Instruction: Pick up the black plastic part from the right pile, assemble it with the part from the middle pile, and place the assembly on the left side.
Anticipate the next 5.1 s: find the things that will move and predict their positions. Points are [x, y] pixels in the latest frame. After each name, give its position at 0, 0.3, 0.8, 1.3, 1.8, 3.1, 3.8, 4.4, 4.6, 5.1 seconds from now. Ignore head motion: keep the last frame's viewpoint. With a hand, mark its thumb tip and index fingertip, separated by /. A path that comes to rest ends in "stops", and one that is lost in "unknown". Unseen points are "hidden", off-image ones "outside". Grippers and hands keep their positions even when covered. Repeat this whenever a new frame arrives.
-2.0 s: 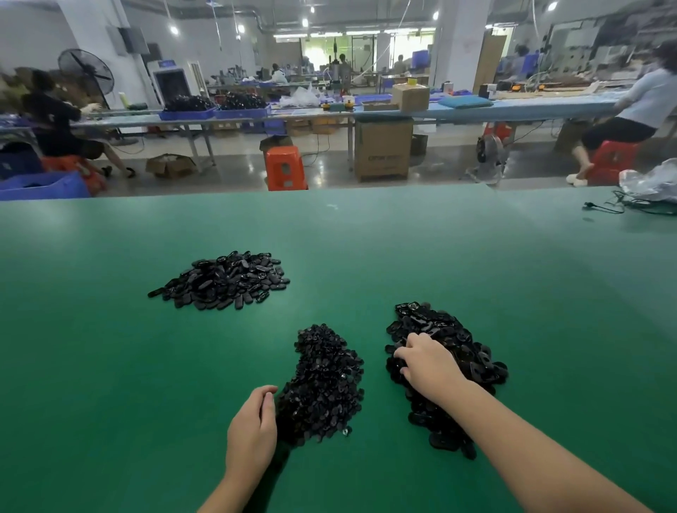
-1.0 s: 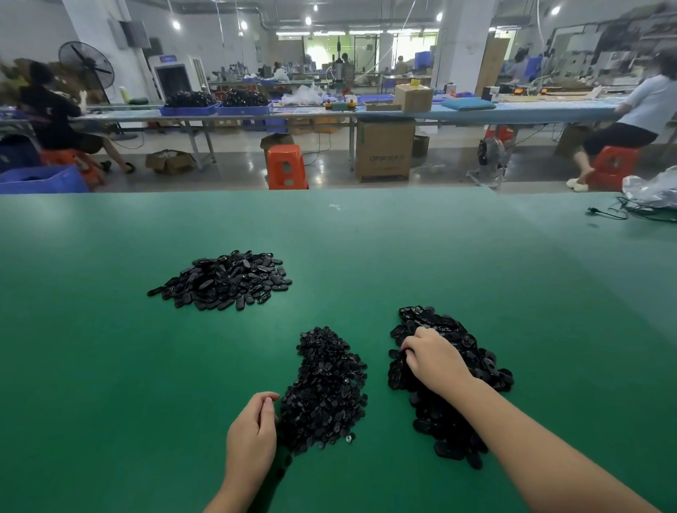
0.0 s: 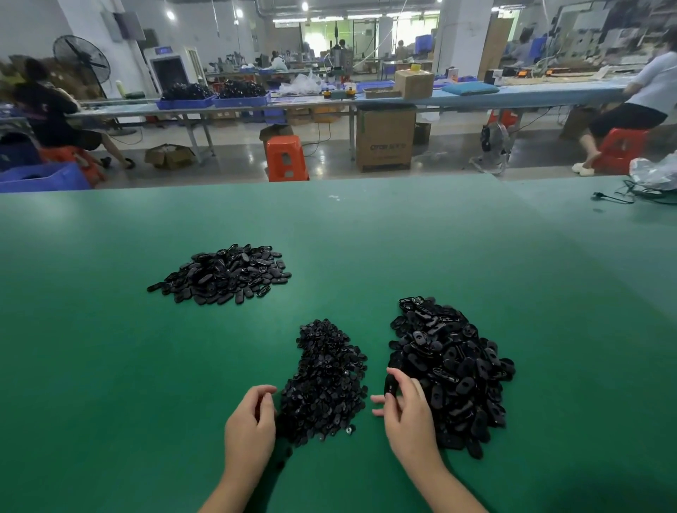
left hand: [267, 398]/[280, 393] [268, 399]/[275, 395] [286, 394]/[285, 390] [281, 389]/[281, 393] [339, 381]/[345, 371] [378, 386]/[383, 384] [377, 395]/[381, 395] [382, 391]/[385, 393] [384, 391]/[385, 391] [382, 387]/[383, 385]
right hand: [392, 394]/[386, 369] [388, 395]/[386, 376] [389, 392]/[385, 382] [394, 387]/[386, 383] [386, 395]/[379, 376] [380, 399]/[376, 372] [393, 389]/[384, 382] [394, 389]/[383, 385] [394, 391]/[385, 385] [388, 389]/[379, 385]

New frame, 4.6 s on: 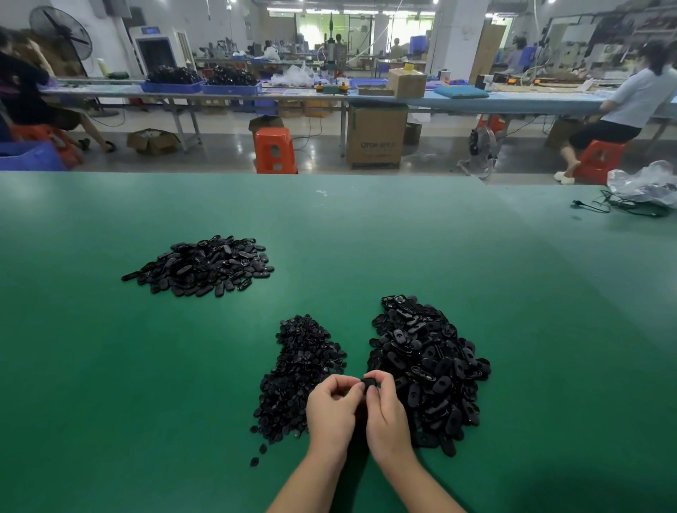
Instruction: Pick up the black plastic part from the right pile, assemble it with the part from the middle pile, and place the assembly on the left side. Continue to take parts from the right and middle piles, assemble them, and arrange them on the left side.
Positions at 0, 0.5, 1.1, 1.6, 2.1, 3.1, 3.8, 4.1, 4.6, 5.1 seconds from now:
black oval plastic shell: [369, 383] [362, 382] [365, 386] [364, 386] [364, 387] [360, 386] [220, 365] [213, 363] [213, 351] [213, 351]
left hand: [362, 388]/[363, 389] [361, 385]/[362, 383] [354, 388]/[363, 388] [355, 390]/[365, 391] [356, 390]/[361, 393] [355, 384]/[361, 375] [215, 361]/[211, 369] [223, 369]/[220, 371] [218, 378]/[221, 381] [218, 377]/[221, 379]
right hand: [372, 388]/[363, 383] [366, 386]/[357, 383] [367, 388]/[357, 385] [367, 389]/[358, 384] [364, 389]/[356, 385] [367, 389]/[360, 381] [354, 393]/[347, 395] [354, 393]/[348, 397] [394, 387]/[386, 376] [416, 395]/[398, 387]

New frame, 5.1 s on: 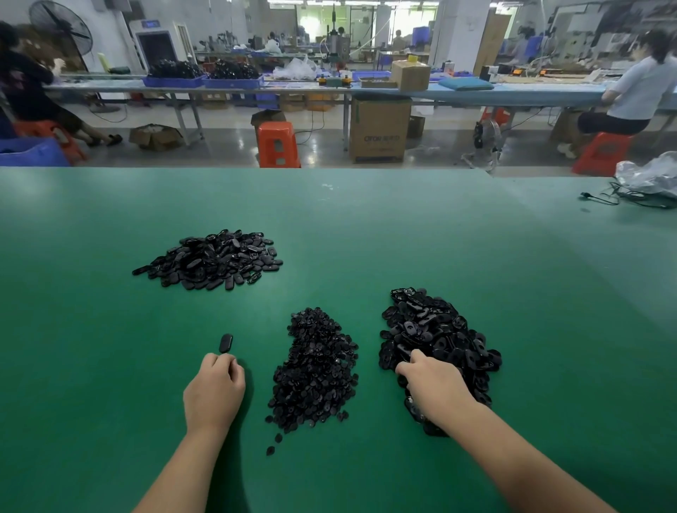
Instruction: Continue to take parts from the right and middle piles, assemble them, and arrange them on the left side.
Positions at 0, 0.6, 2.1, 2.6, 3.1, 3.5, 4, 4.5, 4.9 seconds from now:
left hand: [232, 368]/[235, 370] [233, 367]/[235, 372] [304, 358]/[289, 348] [268, 344]/[272, 340] [274, 356]/[278, 352] [270, 357]/[269, 351] [268, 363]/[271, 364] [336, 369]/[343, 361] [343, 371]/[346, 370]
right hand: [429, 386]/[410, 378] [420, 374]/[408, 367] [370, 391]/[358, 376] [370, 389]/[360, 375] [368, 389]/[362, 376] [374, 387]/[368, 383] [372, 387]/[364, 374] [373, 391]/[366, 385] [370, 388]/[369, 380]

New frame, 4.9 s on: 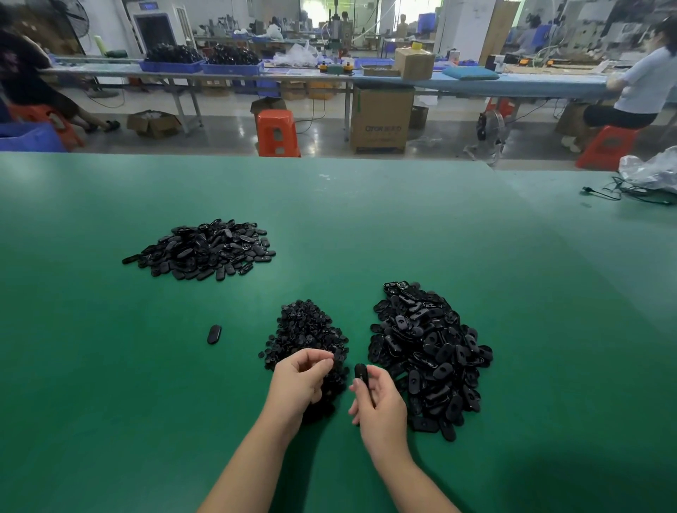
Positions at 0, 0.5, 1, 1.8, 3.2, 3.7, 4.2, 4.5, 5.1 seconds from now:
black oval plastic shell: [362, 374] [367, 379] [368, 377] [365, 375] [364, 377] [361, 377] [331, 355] [230, 338] [224, 330]
left hand: [330, 365]/[333, 364] [337, 367]/[338, 364] [357, 381]/[357, 382] [362, 380]/[361, 375] [355, 379]/[355, 380] [349, 379]/[356, 379] [324, 368]/[323, 354] [228, 339]/[223, 344] [231, 349]/[224, 334]
right hand: [357, 383]/[356, 374] [364, 380]/[362, 377] [371, 380]/[360, 373] [369, 379]/[360, 375] [359, 380]/[357, 377] [358, 380]/[355, 378] [363, 376]/[355, 368] [358, 377]/[353, 369] [354, 381]/[348, 375]

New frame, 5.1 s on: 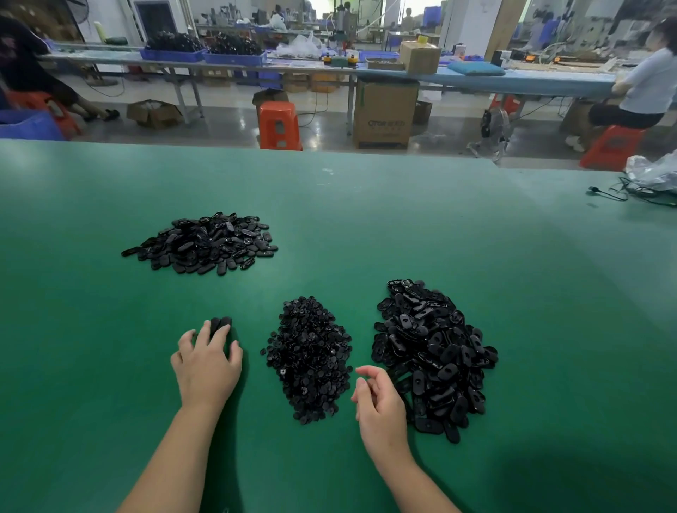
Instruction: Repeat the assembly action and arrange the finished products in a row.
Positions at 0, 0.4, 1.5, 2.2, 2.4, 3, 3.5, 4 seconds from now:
black oval plastic shell: hidden hidden [360, 342] [364, 363] [366, 361] [380, 361] [371, 362] [365, 362]
left hand: [233, 345]/[225, 330] [227, 350]/[219, 333] [246, 355]/[251, 355] [263, 359]/[264, 355] [263, 360]/[261, 360] [349, 357]/[356, 364] [366, 370]/[374, 370] [363, 368]/[369, 368]
right hand: [358, 381]/[352, 375] [354, 384]/[347, 382] [371, 345]/[361, 342] [377, 367]/[367, 354] [375, 367]/[368, 350] [372, 363]/[369, 355] [378, 364]/[364, 367] [373, 369]/[366, 362]

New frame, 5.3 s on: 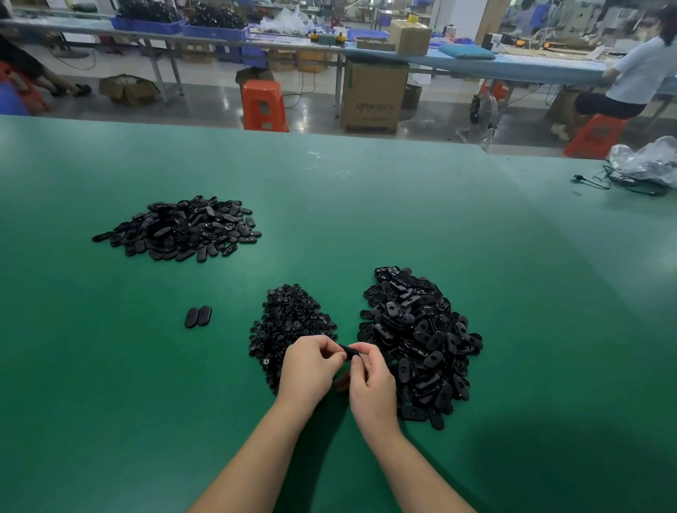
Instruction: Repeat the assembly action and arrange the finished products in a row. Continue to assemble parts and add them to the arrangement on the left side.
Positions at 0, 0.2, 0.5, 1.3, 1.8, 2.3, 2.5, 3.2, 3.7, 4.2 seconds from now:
black oval plastic shell: [350, 352] [349, 352] [349, 355] [354, 357] [358, 357] [351, 358] [348, 359] [219, 321] [220, 311] [212, 311]
left hand: [342, 352]/[344, 358] [343, 353]/[337, 355] [346, 357]/[345, 354] [345, 358]/[345, 359] [345, 353]/[347, 358] [339, 361]/[348, 351] [341, 362]/[350, 350] [218, 323]/[209, 320] [218, 335]/[213, 321] [215, 336]/[208, 321]
right hand: [357, 359]/[347, 353] [358, 359]/[348, 354] [352, 358]/[348, 356] [352, 358]/[346, 356] [354, 357]/[350, 356] [354, 357]/[348, 357] [359, 355]/[347, 353] [352, 358]/[342, 356] [348, 361]/[340, 359] [343, 365]/[335, 365]

